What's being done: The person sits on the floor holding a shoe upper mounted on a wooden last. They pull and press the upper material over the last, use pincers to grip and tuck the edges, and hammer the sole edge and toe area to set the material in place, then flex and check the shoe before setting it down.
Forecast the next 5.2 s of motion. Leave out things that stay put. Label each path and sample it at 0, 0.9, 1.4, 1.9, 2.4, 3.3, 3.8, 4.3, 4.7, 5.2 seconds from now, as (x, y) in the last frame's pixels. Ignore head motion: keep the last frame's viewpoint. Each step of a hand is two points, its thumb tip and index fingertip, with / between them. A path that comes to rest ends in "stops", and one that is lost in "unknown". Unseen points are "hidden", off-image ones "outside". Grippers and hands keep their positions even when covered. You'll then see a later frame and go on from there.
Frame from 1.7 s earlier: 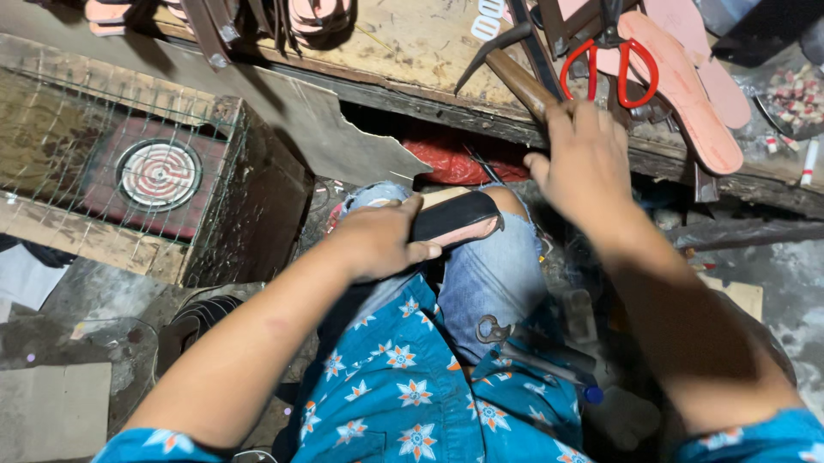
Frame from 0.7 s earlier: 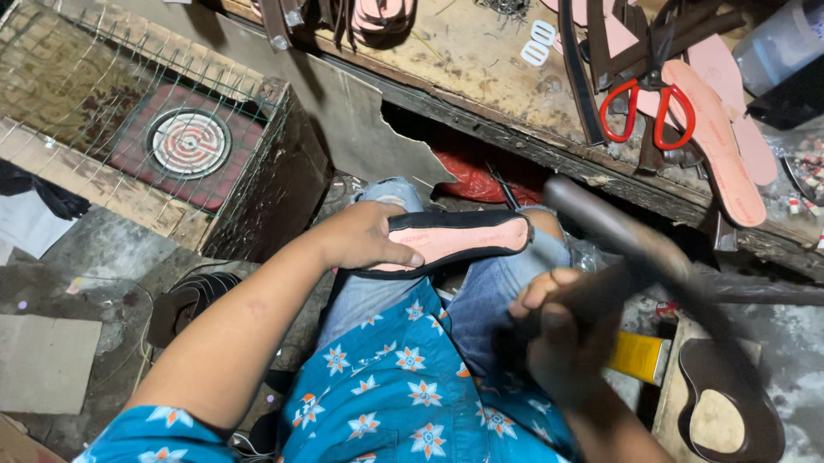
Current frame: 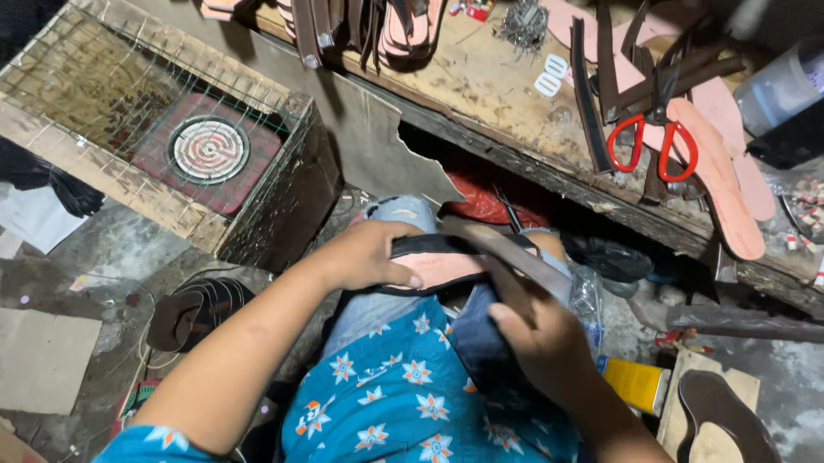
black shoe on a wooden last: (438, 264) (451, 254) (443, 248) (439, 238) (452, 236) (405, 214) (415, 265) (390, 227) (391, 226) (380, 221)
wooden-handled cobbler's hammer: (509, 277) (451, 261) (494, 257) (485, 255) (523, 254) (553, 134) (562, 150) stops
metal pincers with grey handles: (521, 368) (521, 368) (521, 368) (521, 368) (521, 368) (521, 368) hidden hidden hidden (598, 395)
left hand: (411, 287)/(424, 245) (414, 269)/(432, 244) (411, 263)/(417, 220) (396, 255)/(412, 219) (391, 256)/(409, 221) (363, 259)/(376, 230) (390, 226)/(443, 240) (348, 187)/(407, 193) (348, 181)/(411, 199) (336, 181)/(394, 192)
right hand: (501, 311)/(507, 284) (458, 288)/(462, 244) (498, 290)/(507, 248) (482, 292)/(491, 250) (522, 287)/(538, 243) (539, 174)/(552, 142) (480, 313)/(468, 293) (564, 404)/(565, 385) (575, 398)/(581, 379) (576, 379)/(583, 368)

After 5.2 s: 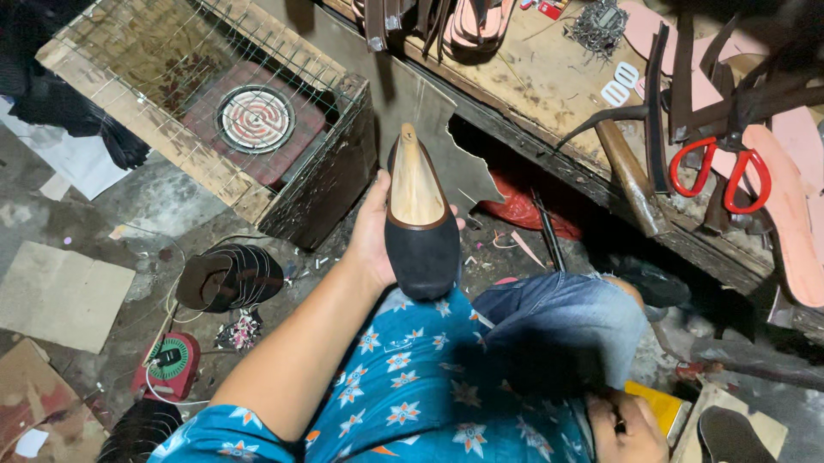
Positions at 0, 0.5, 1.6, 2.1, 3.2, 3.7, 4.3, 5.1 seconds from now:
black shoe on a wooden last: (418, 212) (414, 213) (446, 232) (459, 284) (422, 277) (424, 279) (431, 299) (423, 281)
metal pincers with grey handles: (618, 419) (609, 412) (536, 309) (495, 312) (467, 317) (480, 320) (490, 349) (465, 313)
left hand: (380, 167)/(437, 186) (379, 170)/(433, 188) (466, 269)/(424, 205) (462, 220)/(474, 204) (447, 175)/(460, 203) (451, 183)/(464, 212) (460, 224)/(466, 247) (448, 190)/(463, 215)
right hand: (593, 397)/(601, 388) (580, 401)/(594, 374) (512, 324)/(515, 301) (484, 257)/(473, 252) (477, 320)/(426, 339) (503, 317)/(432, 316) (505, 344)/(444, 338) (476, 321)/(422, 306)

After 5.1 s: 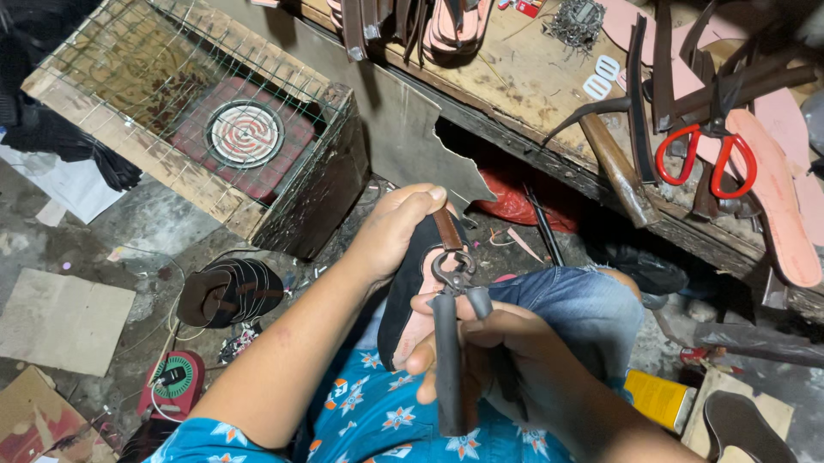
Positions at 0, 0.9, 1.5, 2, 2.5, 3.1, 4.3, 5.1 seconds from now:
black shoe on a wooden last: (418, 286) (415, 290) (399, 276) (427, 261) (170, 216) (213, 231) (227, 161) (199, 223)
metal pincers with grey handles: (458, 315) (458, 310) (551, 126) (539, 94) (537, 103) (545, 102) (559, 112) (550, 108)
left hand: (437, 193)/(454, 217) (431, 200)/(448, 223) (366, 181)/(402, 184) (395, 285)/(438, 242) (240, 239)/(142, 248) (246, 231)/(179, 225) (260, 179)/(192, 172) (234, 198)/(183, 190)
right hand: (472, 323)/(419, 310) (450, 316)/(436, 297) (550, 99)/(539, 109) (532, 79)/(530, 95) (529, 83)/(526, 90) (539, 95)/(535, 97) (559, 111)/(561, 112) (552, 103)/(551, 102)

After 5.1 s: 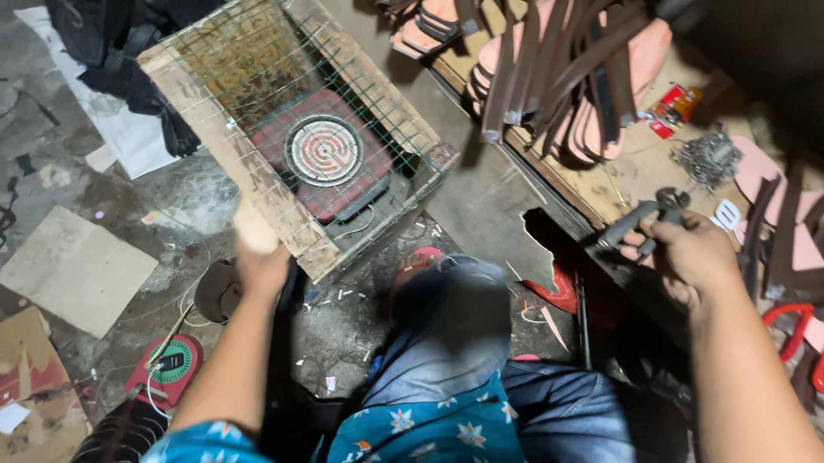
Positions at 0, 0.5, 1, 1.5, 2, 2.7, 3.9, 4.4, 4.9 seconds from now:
black shoe on a wooden last: (257, 231) (270, 325) (463, 289) (497, 348) (524, 366) (577, 346) (520, 361) (532, 419) (500, 348)
metal pincers with grey handles: (641, 221) (652, 246) (508, 334) (525, 413) (555, 414) (603, 390) (545, 440) outside (526, 372)
left hand: (300, 216)/(252, 194) (203, 320)/(290, 288) (427, 220)/(478, 233) (523, 310)/(510, 307) (550, 345)/(525, 332) (610, 305)/(566, 303) (551, 320)/(527, 312) (564, 417)/(546, 383) (513, 297)/(500, 298)
right hand: (646, 217)/(643, 214) (638, 271)/(624, 257) (490, 349)/(489, 329) (510, 447)/(497, 385) (531, 430)/(538, 401) (592, 415)/(618, 395) (566, 462)/(514, 387) outside (509, 380)/(505, 353)

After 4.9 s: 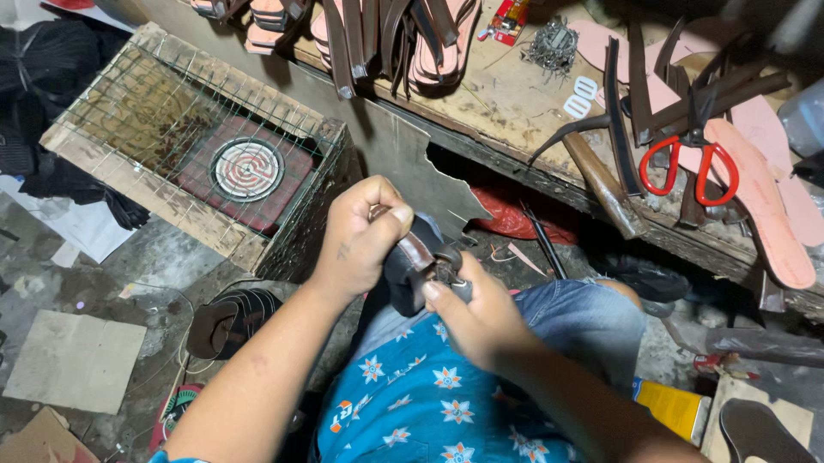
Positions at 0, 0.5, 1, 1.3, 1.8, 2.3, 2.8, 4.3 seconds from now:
black shoe on a wooden last: (412, 264) (414, 268) (417, 266) (419, 268) (414, 281) (413, 264) (436, 269) (441, 241)
metal pincers with grey handles: (452, 280) (487, 259) (484, 266) (453, 319) (480, 342) (453, 312) (482, 301) hidden
left hand: (405, 216)/(398, 222) (404, 220)/(397, 229) (415, 214)/(404, 224) (415, 228)/(407, 233) (416, 253)/(410, 247) (408, 217)/(400, 224) (443, 224)/(427, 232) (458, 167)/(439, 185)
right hand: (437, 291)/(432, 273) (447, 278)/(461, 247) (466, 289)/(466, 252) (452, 330)/(436, 322) (464, 339)/(452, 331) (445, 306)/(432, 299) (466, 314)/(466, 282) (527, 279)/(531, 244)

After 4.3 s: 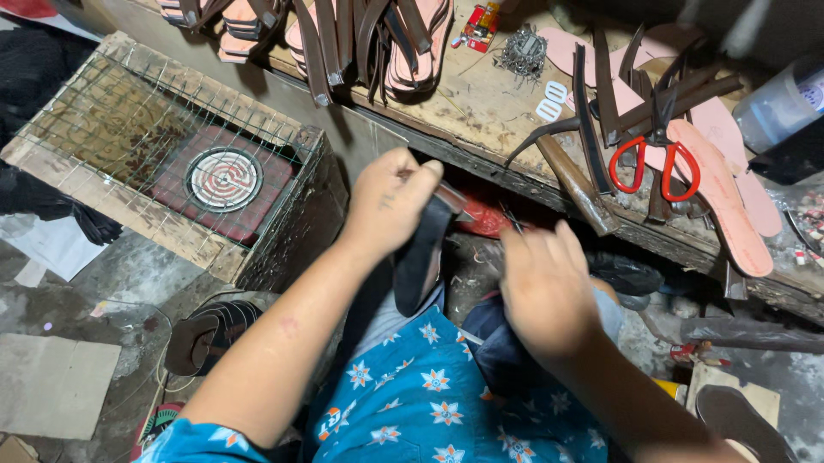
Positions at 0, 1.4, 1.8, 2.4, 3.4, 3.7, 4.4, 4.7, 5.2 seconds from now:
black shoe on a wooden last: (422, 244) (449, 301) (466, 315) (454, 333) (415, 296) (420, 268) (470, 275) (479, 287) (476, 297)
left hand: (437, 171)/(419, 190) (410, 241)/(473, 243) (448, 311)/(504, 305) (438, 330)/(489, 305) (403, 217)/(432, 187) (419, 235)/(416, 173) (469, 295)/(470, 214) (477, 312)/(484, 237) (478, 335)/(490, 265)
right hand: (508, 279)/(510, 245) (465, 284)/(481, 191) (479, 295)/(475, 205) (464, 303)/(453, 246) (444, 287)/(422, 299) (540, 400)/(540, 332) (499, 354)/(503, 302) (508, 350)/(523, 322) (508, 352)/(516, 318)

